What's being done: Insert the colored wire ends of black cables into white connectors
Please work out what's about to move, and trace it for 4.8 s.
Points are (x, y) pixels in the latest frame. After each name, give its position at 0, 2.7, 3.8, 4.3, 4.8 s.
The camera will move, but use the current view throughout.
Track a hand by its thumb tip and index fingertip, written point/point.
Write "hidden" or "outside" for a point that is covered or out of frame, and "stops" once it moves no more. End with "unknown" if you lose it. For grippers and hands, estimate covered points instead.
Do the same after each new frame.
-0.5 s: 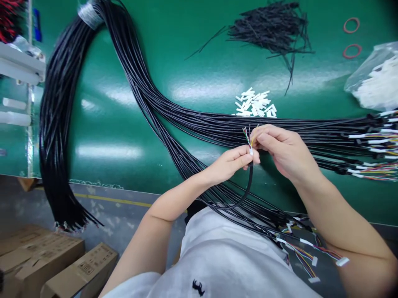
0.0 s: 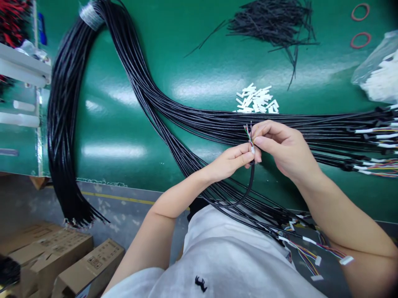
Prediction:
left hand: (260, 154)/(257, 162) (246, 132)/(233, 141) (269, 102)/(269, 102) (264, 99)/(266, 101) (265, 99)/(266, 99)
right hand: (251, 140)/(257, 144) (241, 144)/(249, 151) (239, 146)/(240, 149) stops

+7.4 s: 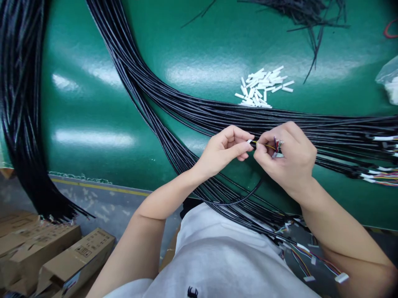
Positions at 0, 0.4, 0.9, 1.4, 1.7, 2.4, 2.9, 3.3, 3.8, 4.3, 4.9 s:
white connector: (249, 142) (249, 142) (248, 139) (239, 137) (240, 138) (240, 140) (248, 143) (247, 141) (246, 139) (248, 140) (250, 144)
left hand: (259, 148)/(251, 140) (262, 151)/(250, 141) (257, 144)/(250, 136) (247, 139)/(239, 135) (246, 140)/(239, 135) (248, 140)/(241, 136) (262, 146)/(248, 139) (263, 150)/(247, 146) (255, 141)/(264, 133) (256, 144)/(252, 137) (260, 151)/(252, 141)
right hand: (265, 141)/(260, 149) (264, 141)/(258, 149) (260, 143)/(259, 151) (264, 134)/(262, 139) (266, 136)/(265, 140) (258, 143)/(269, 141) (246, 150)/(257, 150) (254, 148)/(255, 149) (264, 141)/(264, 147) (263, 142)/(262, 146) (264, 143)/(261, 149)

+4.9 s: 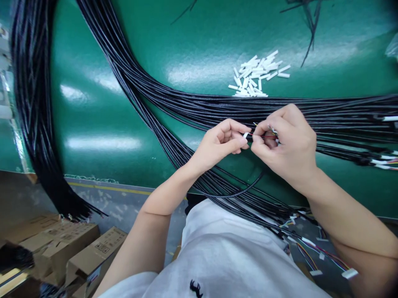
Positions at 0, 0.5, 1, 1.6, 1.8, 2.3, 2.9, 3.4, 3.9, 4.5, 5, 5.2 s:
white connector: (246, 136) (247, 135) (247, 137) (248, 138) (248, 139) (249, 137) (237, 129) (235, 129) (233, 126) (235, 128) (241, 135) (241, 135)
left hand: (254, 141)/(248, 133) (252, 140)/(250, 133) (253, 142)/(251, 135) (257, 148)/(249, 135) (258, 149)/(250, 135) (255, 145)/(250, 135) (247, 128)/(239, 127) (242, 127)/(237, 127) (240, 125)/(235, 125) (241, 127)/(237, 126) (251, 135)/(246, 133) (252, 136)/(246, 139)
right hand: (260, 133)/(257, 139) (262, 132)/(258, 138) (262, 134)/(259, 139) (263, 134)/(259, 140) (263, 134)/(259, 140) (257, 135)/(260, 141) (266, 121)/(271, 121) (266, 116)/(271, 121) (262, 117)/(270, 123) (255, 135)/(262, 137) (256, 135)/(259, 141) (253, 138)/(256, 142)

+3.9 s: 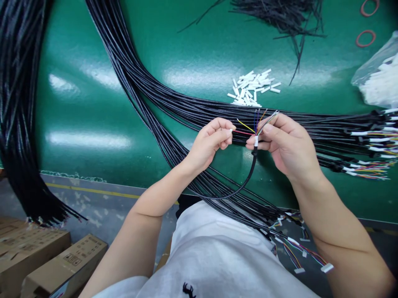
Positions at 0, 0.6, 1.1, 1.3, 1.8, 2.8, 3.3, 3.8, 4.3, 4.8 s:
white connector: (231, 130) (232, 133) (238, 139) (238, 139) (238, 137) (240, 139) (241, 140) (241, 141) (237, 136) (235, 136)
left hand: (237, 130)/(232, 130) (238, 131)/(234, 131) (247, 139)/(242, 138) (248, 140)/(241, 143) (246, 135)/(244, 135) (246, 139)/(242, 136) (248, 143)/(241, 138) (249, 148)/(240, 139) (246, 139)/(236, 134) (246, 137)/(235, 135)
right hand: (257, 124)/(264, 130) (250, 140)/(256, 142) (250, 140)/(253, 145) (248, 142)/(251, 146) (250, 138)/(253, 139) (250, 144)/(250, 150) (253, 141)/(251, 147) (249, 142)/(250, 147) (260, 130)/(267, 132) (258, 137)/(262, 133)

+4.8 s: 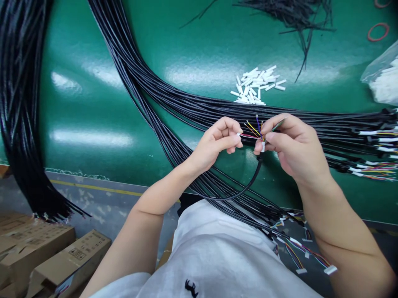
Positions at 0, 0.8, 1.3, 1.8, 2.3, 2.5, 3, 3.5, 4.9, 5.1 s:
white connector: (238, 135) (241, 139) (241, 141) (240, 137) (240, 135) (244, 138) (245, 141) (245, 139) (236, 131) (236, 130)
left hand: (250, 136)/(238, 134) (251, 141)/(240, 136) (252, 143)/(242, 138) (251, 137)/(239, 135) (250, 136)/(240, 133) (250, 142)/(245, 134) (251, 145)/(245, 141) (250, 139)/(250, 137) (244, 132)/(241, 129) (243, 132)/(240, 128)
right hand: (261, 136)/(266, 132) (261, 136)/(256, 139) (253, 131)/(250, 143) (256, 130)/(263, 133) (253, 140)/(254, 143) (253, 142)/(253, 148) (252, 141)/(250, 145) (257, 141)/(256, 146) (257, 132)/(261, 132) (260, 130)/(263, 129)

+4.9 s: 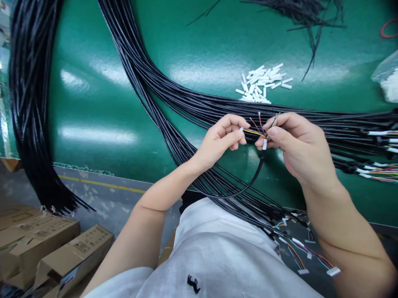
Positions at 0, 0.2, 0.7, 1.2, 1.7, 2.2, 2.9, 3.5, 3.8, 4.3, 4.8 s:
white connector: (241, 129) (240, 128) (249, 134) (252, 141) (251, 138) (251, 141) (255, 130) (242, 144) (245, 141) (256, 131) (253, 129)
left hand: (249, 130)/(246, 127) (248, 130)/(245, 126) (257, 139)/(253, 133) (258, 143)/(251, 138) (255, 137)/(252, 134) (259, 149)/(247, 140) (248, 123)/(246, 130) (263, 128)/(247, 130) (258, 127)/(243, 132) (262, 134)/(244, 137) (258, 130)/(247, 138)
right hand: (263, 130)/(266, 130) (265, 128)/(269, 128) (259, 140)/(259, 143) (259, 141)/(257, 147) (259, 140)/(260, 147) (257, 142)/(257, 148) (271, 125)/(273, 128) (251, 137)/(254, 138) (256, 135)/(258, 137) (258, 139)/(264, 136) (256, 139)/(254, 141)

